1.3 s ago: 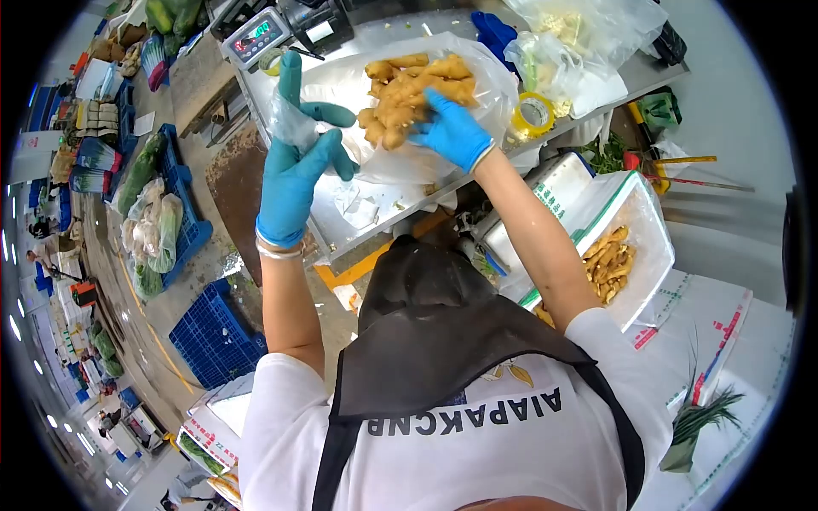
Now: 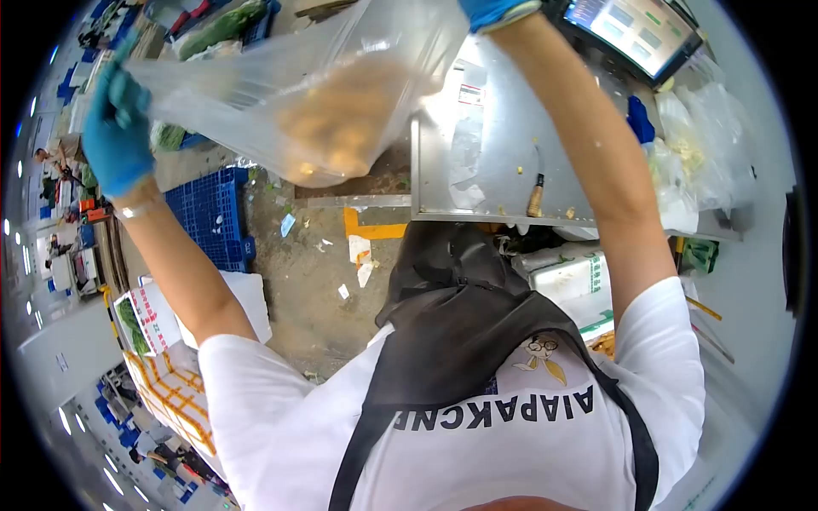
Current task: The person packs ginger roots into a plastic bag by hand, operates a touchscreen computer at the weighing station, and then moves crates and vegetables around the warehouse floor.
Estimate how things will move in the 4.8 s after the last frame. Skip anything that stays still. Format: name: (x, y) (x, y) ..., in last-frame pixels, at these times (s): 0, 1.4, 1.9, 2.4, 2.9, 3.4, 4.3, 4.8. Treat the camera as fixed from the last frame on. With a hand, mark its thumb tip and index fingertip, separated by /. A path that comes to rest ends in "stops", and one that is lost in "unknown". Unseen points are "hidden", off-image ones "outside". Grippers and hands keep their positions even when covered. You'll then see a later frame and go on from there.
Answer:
long thick ginger root: hidden hidden (585, 368) (625, 381) (615, 396) (629, 372) (619, 397) (580, 419)
medium ginger root: hidden hidden hidden hidden hidden (579, 374) (619, 408) (575, 401)

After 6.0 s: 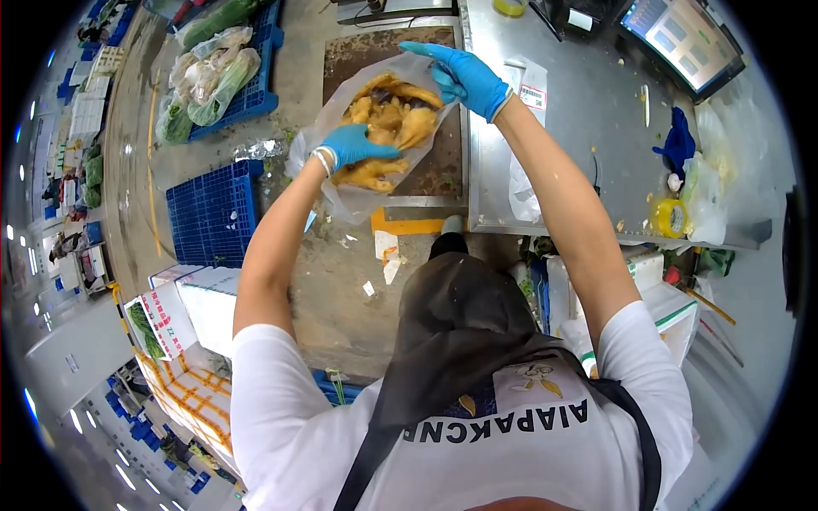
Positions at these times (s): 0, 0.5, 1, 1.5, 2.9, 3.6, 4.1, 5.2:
handful of small ginger pieces: hidden hidden hidden (594, 365) (613, 399) (625, 389) (629, 385) (641, 391)
left hand: (394, 155)/(369, 139) (355, 116)/(354, 108) (624, 240)/(636, 226) (587, 393)/(592, 382) (610, 408)/(613, 400) (635, 390)/(626, 383) (640, 384)/(634, 377) (653, 386)/(646, 387)
right hand: (432, 51)/(406, 52) (440, 83)/(439, 75) (665, 302)/(663, 283) (590, 373)/(603, 365) (647, 398)/(641, 386) (577, 384)/(578, 367) (585, 383)/(580, 369) (640, 362)/(643, 358)

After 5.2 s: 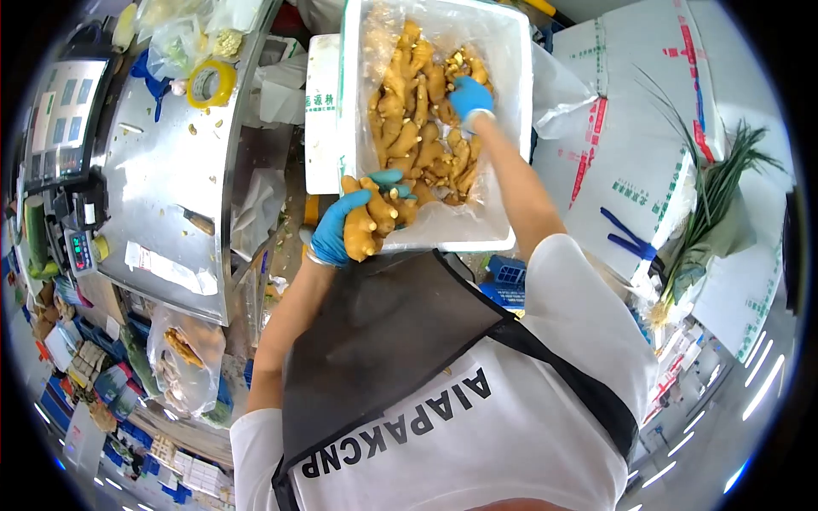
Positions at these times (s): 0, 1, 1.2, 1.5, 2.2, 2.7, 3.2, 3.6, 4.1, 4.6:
handful of small ginger pieces: (371, 217) (359, 222) (383, 218) (403, 216) (330, 279) (275, 337) (222, 414) (190, 366) hidden hidden
large branched ginger root: (463, 74) (502, 98) (519, 103) (428, 156) (379, 228) (239, 308) (187, 415) (172, 380) (175, 378) hidden
left hand: (366, 189)/(398, 175) (357, 196)/(381, 184) (386, 189)/(409, 181) (400, 189)/(416, 156) (358, 261)/(377, 230) (251, 317)/(264, 284) (199, 413)/(196, 395) (180, 380)/(178, 362) (185, 398)/(186, 393) (180, 404)/(175, 397)
right hand: (455, 92)/(458, 81) (541, 104)/(528, 88) (570, 123)/(549, 104) (493, 191)/(464, 156) (401, 218)/(396, 211) (402, 99)/(396, 77) (158, 359)/(127, 353) (136, 364)/(141, 361) (154, 370)/(138, 351) (200, 307)/(203, 289)

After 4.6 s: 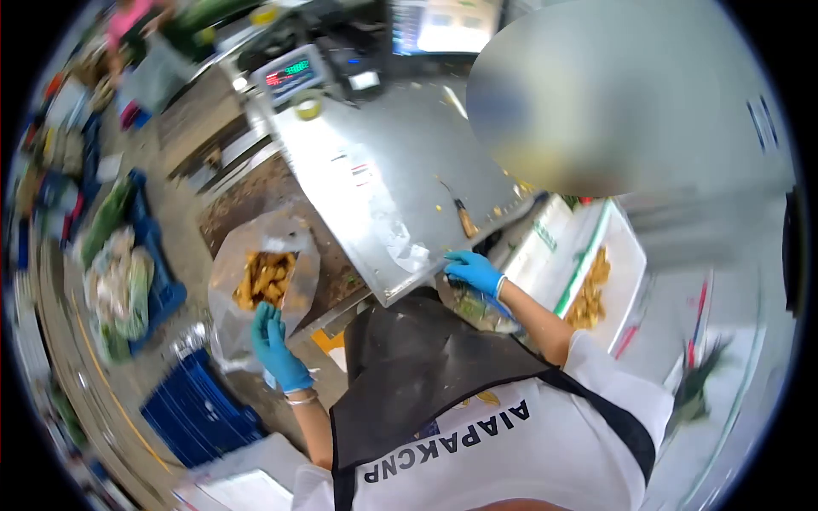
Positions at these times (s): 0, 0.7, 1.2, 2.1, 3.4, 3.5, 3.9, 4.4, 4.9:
few slender ginger pieces: hidden hidden (609, 295) (562, 298) (325, 366) (252, 396) (239, 373) (274, 334) (480, 224)
knobby ginger root: hidden hidden hidden (600, 309) (449, 269) (375, 300) (256, 289) hidden hidden
left hand: (273, 321)/(263, 306) (497, 265)/(497, 252) (536, 287)/(535, 278) (569, 292)/(565, 287) (335, 350)/(306, 356) (260, 378)/(234, 403) (233, 362)/(232, 361) (279, 322)/(267, 304) (431, 257)/(423, 235)
right hand: (449, 268)/(446, 260) (599, 315)/(608, 308) (600, 299)/(598, 302) (590, 323)/(589, 314) (451, 274)/(438, 272) (380, 294)/(375, 302) (270, 304)/(273, 307) (320, 318)/(310, 305) (475, 241)/(465, 237)

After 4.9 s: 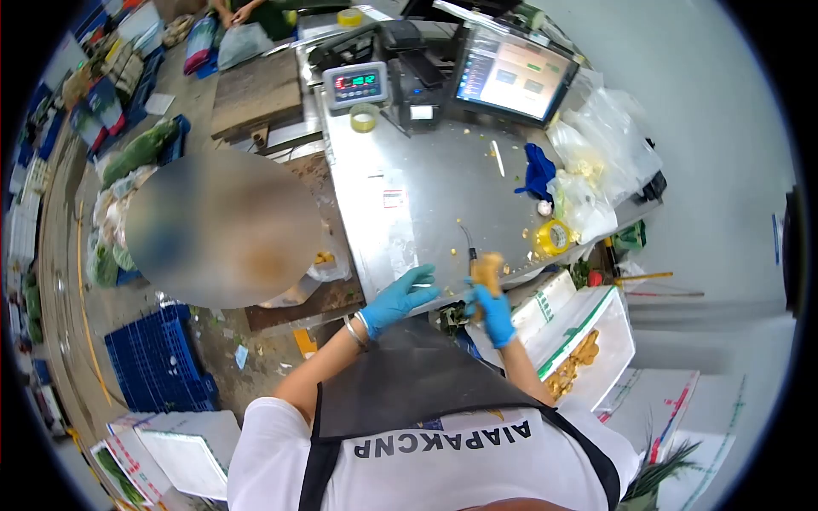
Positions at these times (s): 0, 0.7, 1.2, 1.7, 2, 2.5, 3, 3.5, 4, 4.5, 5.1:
clear plastic bag of ginger: (300, 275) (300, 275) (276, 260) (253, 244) (264, 233) (267, 259) (258, 241) (277, 248) (285, 231) stops
left hand: (434, 290)/(433, 269) (386, 243)/(385, 237) (233, 280)/(235, 281) (225, 294)/(213, 265) (259, 258)/(247, 240) (275, 311)/(267, 316) (237, 270)/(237, 256) (283, 306)/(274, 302) (281, 259)/(260, 251) (383, 239)/(350, 240) (379, 248)/(345, 244)
right hand: (478, 289)/(470, 283) (532, 256)/(539, 240) (305, 281)/(309, 271) (242, 255)/(232, 253) (260, 277)/(260, 270) (272, 223)/(277, 219) (272, 221)/(264, 226) (283, 226)/(284, 228) (413, 166)/(410, 157) (493, 79)/(502, 82) (504, 26)/(506, 16)

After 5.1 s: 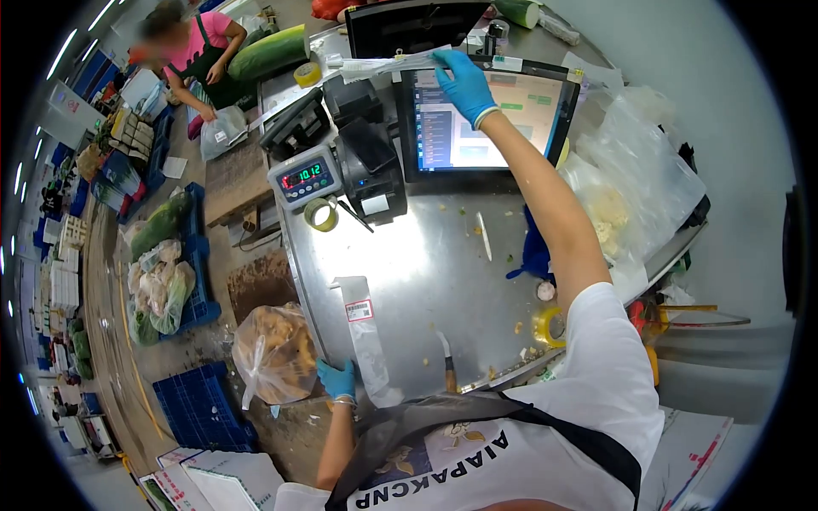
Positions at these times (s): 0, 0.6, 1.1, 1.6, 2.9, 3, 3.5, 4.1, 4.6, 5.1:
stack of white paper slips: (394, 63) (386, 65) (399, 72) (370, 65) (364, 62) stops
small yellowish binder clip: hidden hidden hidden (395, 31) (411, 59) stops
left hand: (348, 362)/(316, 359) (365, 275)/(355, 261) (398, 63)/(392, 67) (365, 63)/(366, 63) (399, 60)/(388, 61) (399, 59)/(390, 59) (391, 244)/(398, 243) (376, 348)/(381, 343) (379, 355)/(384, 350) (373, 358)/(379, 355)
right hand: (437, 69)/(437, 51) (433, 59)/(433, 49) (413, 40)/(416, 30) (389, 23)/(397, 26) (404, 47)/(411, 47) (407, 49)/(413, 47) (452, 136)/(448, 121) (411, 141)/(423, 124) (424, 151)/(434, 142) (412, 162)/(424, 152)

